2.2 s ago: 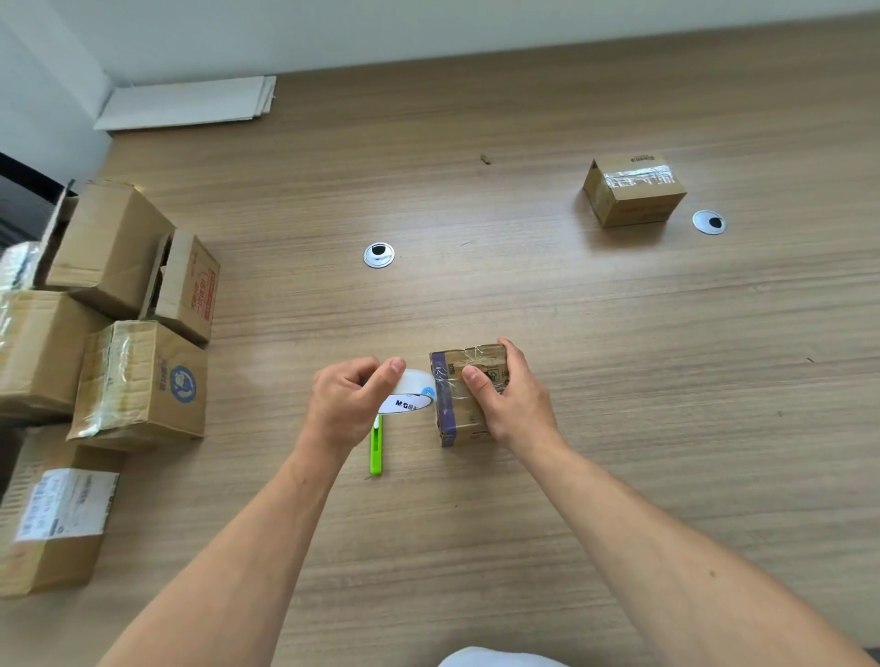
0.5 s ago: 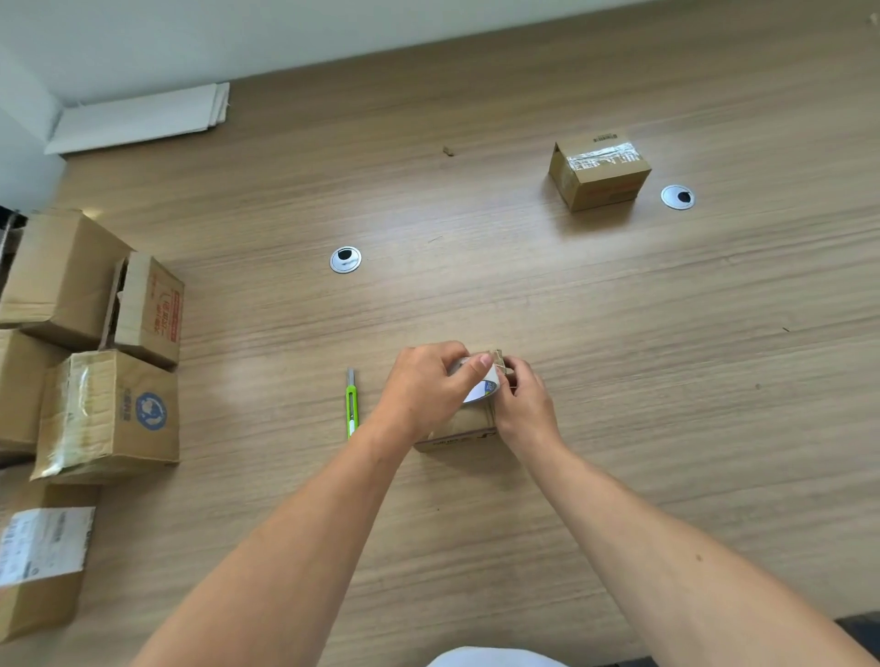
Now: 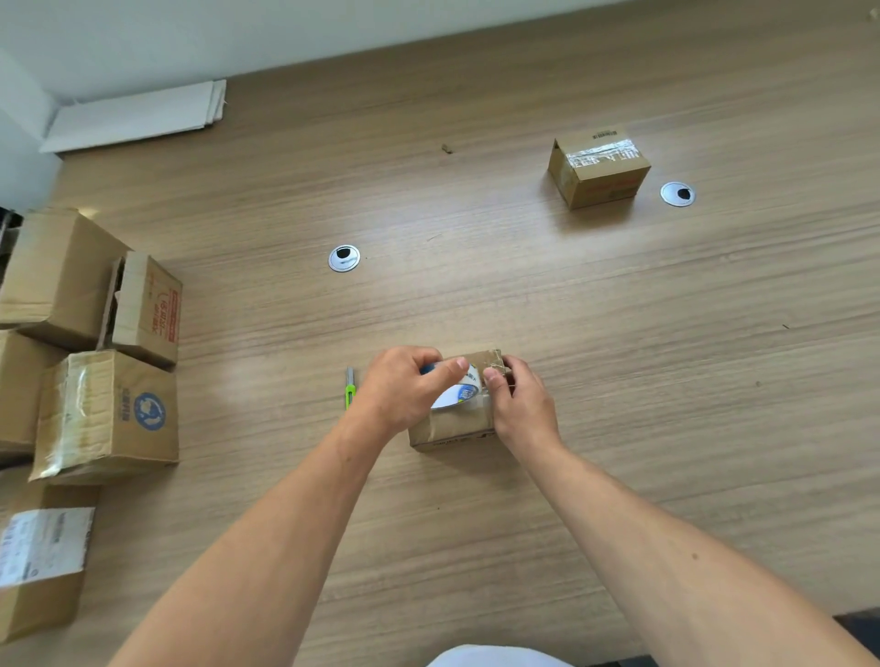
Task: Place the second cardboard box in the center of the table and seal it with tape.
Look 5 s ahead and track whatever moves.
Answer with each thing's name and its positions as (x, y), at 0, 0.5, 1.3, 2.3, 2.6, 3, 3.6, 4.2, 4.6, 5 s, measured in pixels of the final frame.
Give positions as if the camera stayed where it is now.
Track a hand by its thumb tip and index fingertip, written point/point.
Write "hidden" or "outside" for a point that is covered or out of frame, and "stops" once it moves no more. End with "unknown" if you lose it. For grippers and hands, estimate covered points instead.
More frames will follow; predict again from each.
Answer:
roll of clear tape: (452, 385) (430, 388) (400, 395) (366, 404) (364, 409) (366, 398) (414, 379) (468, 372) (448, 375) (424, 377)
left hand: (466, 360)/(422, 389) (453, 364)/(408, 392) (420, 369)/(368, 399) (368, 381)/(327, 413) (370, 386)/(334, 417) (370, 371)/(332, 402) (428, 359)/(415, 384) (468, 351)/(451, 383) (455, 351)/(431, 381) (432, 351)/(403, 384)
right hand: (492, 371)/(499, 360) (473, 372)/(491, 363) (475, 374)/(495, 361) (466, 374)/(490, 372) (473, 373)/(488, 373) (468, 369)/(470, 384) (482, 374)/(498, 355) (488, 351)/(476, 342) (492, 354)/(474, 359) (473, 352)/(464, 356)

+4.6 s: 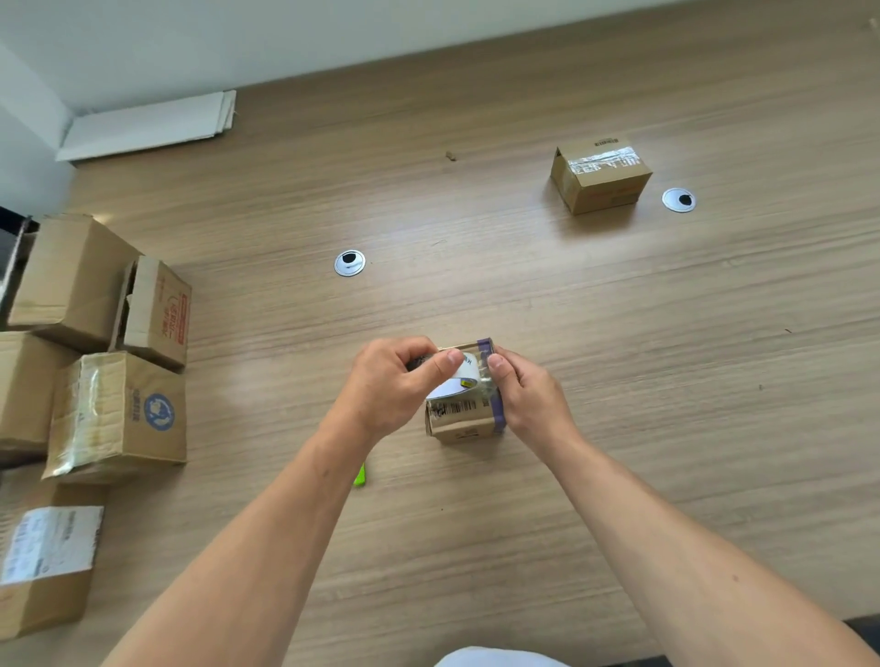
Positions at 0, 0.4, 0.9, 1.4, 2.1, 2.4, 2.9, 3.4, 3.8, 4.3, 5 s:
roll of clear tape: (452, 375) (428, 377) (412, 382) (387, 404) (403, 412) (397, 413) stops
green utility knife: (360, 474) (360, 474) (360, 474) (360, 474) (360, 474) (360, 474) (348, 425) (330, 350) (303, 382) (337, 365) (338, 366)
left hand: (459, 352)/(436, 382) (436, 352)/(408, 385) (412, 358)/(402, 390) (389, 381)/(375, 413) (414, 389)/(398, 422) (391, 383)/(387, 416) (363, 406)/(351, 408) (359, 361)/(357, 369) (372, 392)/(382, 386) (409, 383)/(402, 381) (402, 373)/(399, 373)
right hand: (495, 357)/(478, 361) (477, 354)/(467, 358) (476, 353)/(466, 356) (482, 352)/(471, 353) (487, 350)/(467, 361) stops

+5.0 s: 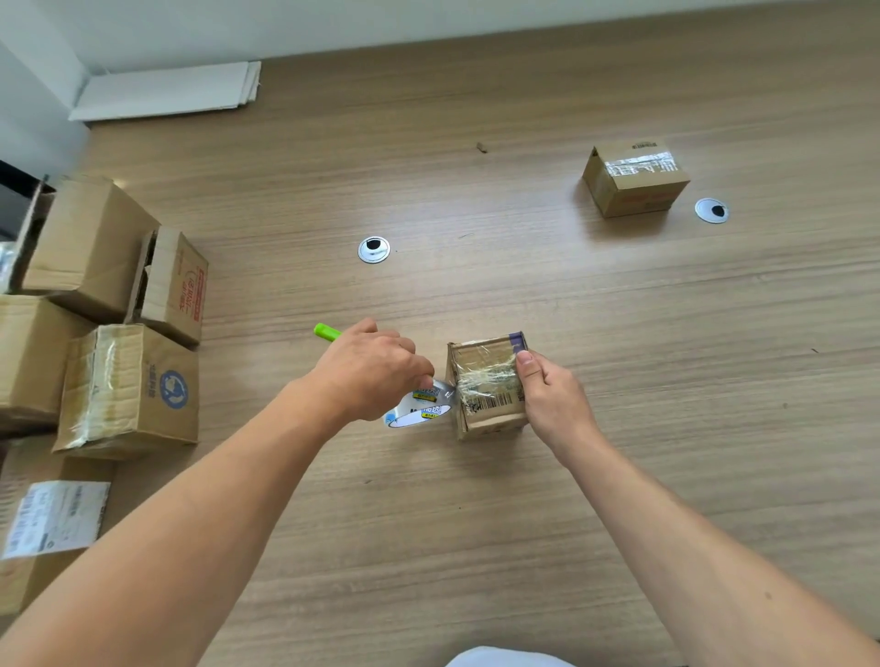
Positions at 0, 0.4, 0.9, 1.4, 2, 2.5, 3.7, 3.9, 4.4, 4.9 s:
roll of clear tape: (418, 406) (418, 406) (418, 406) (417, 411) (407, 421) (405, 430) (307, 467) (288, 483) (296, 480) (298, 482)
green utility knife: (374, 356) (358, 373) (362, 455) stops
left hand: (432, 367)/(427, 366) (352, 383)/(351, 372) (368, 407)/(360, 405) (449, 389)/(451, 386) (446, 397)/(447, 399) (423, 390)/(428, 395) (312, 450)/(322, 432) (311, 469)/(312, 454) (291, 509)/(297, 506) (293, 510)/(292, 506)
right hand: (522, 352)/(503, 359) (523, 350)/(505, 356) (524, 352)/(504, 359) (525, 351)/(505, 359) (518, 352)/(503, 353) (516, 350)/(513, 343) (308, 412)/(310, 419) (298, 425)/(307, 434) (308, 404)/(317, 415) (309, 417)/(321, 411)

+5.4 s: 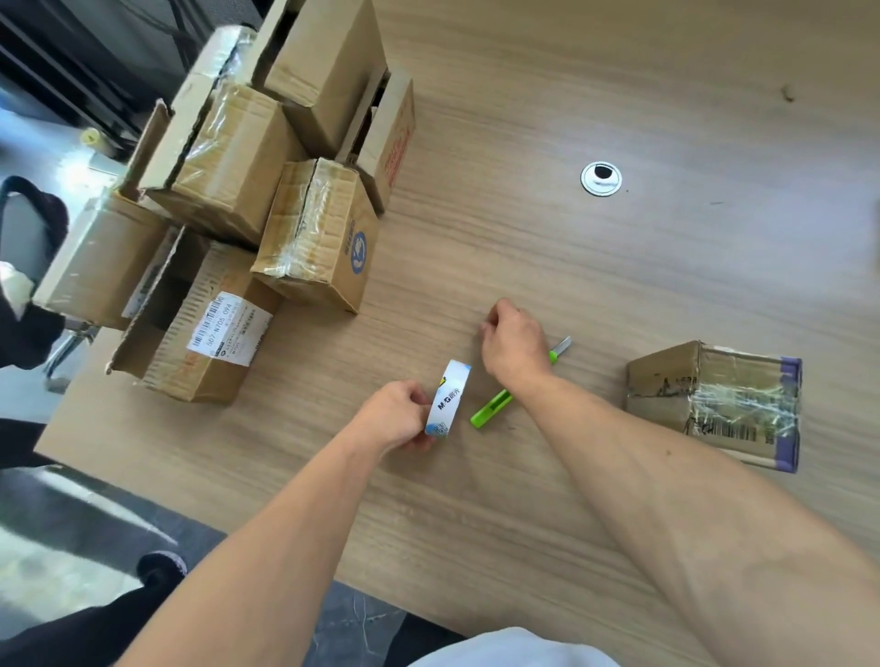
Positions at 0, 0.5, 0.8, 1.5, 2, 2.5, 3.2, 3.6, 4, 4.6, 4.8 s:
small cardboard box with purple stripe: (718, 404) (718, 404) (718, 404) (717, 400) (691, 390) (698, 390) (701, 391) (690, 389) (686, 391) (673, 409) (666, 406)
left hand: (435, 420)/(427, 416) (401, 370)/(403, 374) (493, 309)/(499, 303) (778, 394)/(719, 378) (680, 362)/(673, 386) (713, 358)/(679, 377) (722, 369)/(682, 372) (683, 356)/(673, 380) (625, 358)/(650, 378) (687, 403)/(642, 406) (669, 400)/(624, 397)
right hand: (490, 325)/(492, 326) (506, 341)/(498, 349) (598, 323)/(587, 332) (752, 381)/(743, 378) (767, 381)/(746, 364) (739, 374)/(728, 375) (743, 373)/(727, 392) (766, 373)/(725, 381) (822, 383)/(771, 380) (703, 405)/(724, 411) (696, 403)/(722, 419)

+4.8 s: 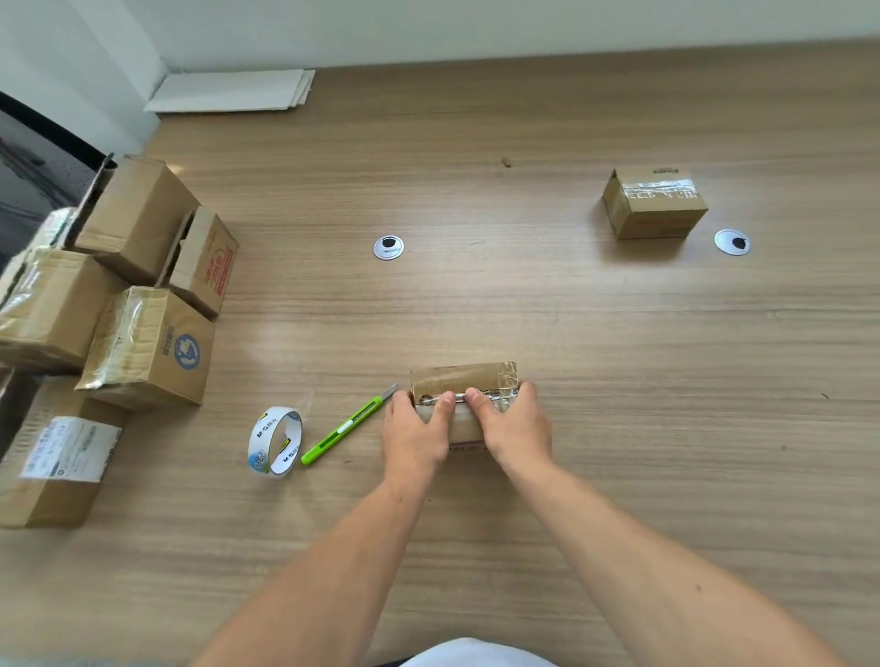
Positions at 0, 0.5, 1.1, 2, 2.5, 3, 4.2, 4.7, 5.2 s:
left hand: (448, 394)/(425, 404) (410, 393)/(417, 421) (431, 391)/(422, 416) (438, 392)/(422, 414) (413, 390)/(416, 423) (410, 385)/(420, 414) (415, 379)/(422, 408) (433, 366)/(425, 390) (407, 366)/(414, 403)
right hand: (468, 390)/(503, 398) (505, 386)/(507, 412) (484, 388)/(506, 403) (475, 389)/(504, 399) (510, 386)/(519, 421) (519, 385)/(505, 388) (478, 369)/(475, 392) (459, 375)/(470, 375) (478, 367)/(473, 401)

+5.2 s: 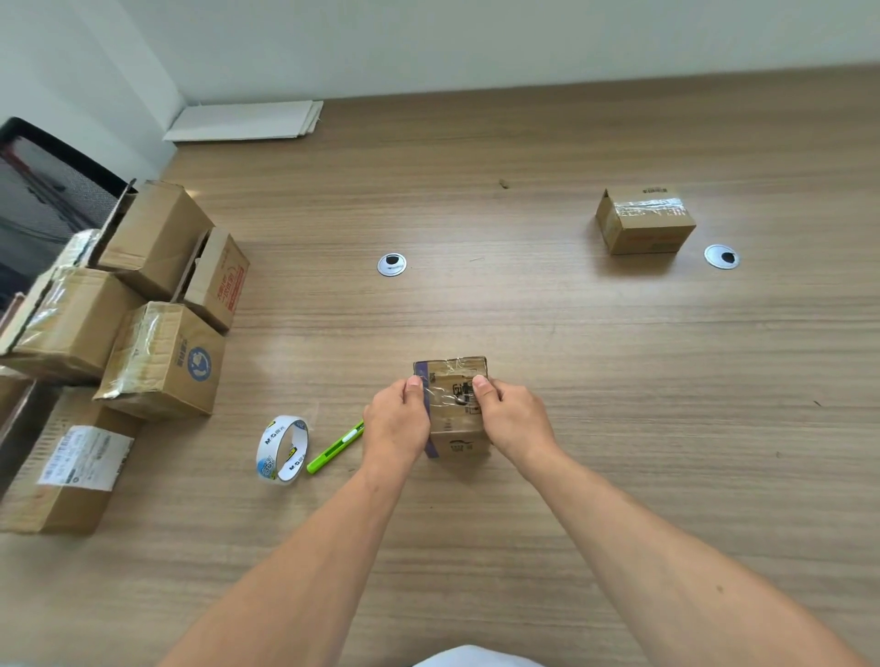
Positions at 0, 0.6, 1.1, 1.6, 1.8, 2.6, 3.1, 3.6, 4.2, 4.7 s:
small cardboard box with purple stripe: (452, 404) (452, 405) (451, 404) (443, 403) (448, 411) (454, 414) (455, 416) (456, 418) (457, 432) (453, 443)
left hand: (410, 375)/(417, 410) (417, 375)/(420, 414) (418, 380)/(421, 403) (388, 385)/(405, 409) (389, 404)/(413, 406) (425, 409)/(421, 414) (418, 393)/(418, 423) (416, 402)/(417, 424) (401, 441)/(422, 428) (400, 428)/(419, 433)
right hand: (477, 374)/(473, 408) (483, 371)/(490, 413) (475, 379)/(473, 399) (497, 367)/(486, 381) (492, 383)/(493, 394) (472, 401)/(493, 412) (491, 390)/(495, 401) (487, 402)/(501, 433) (492, 413)/(487, 412) (503, 416)/(490, 431)

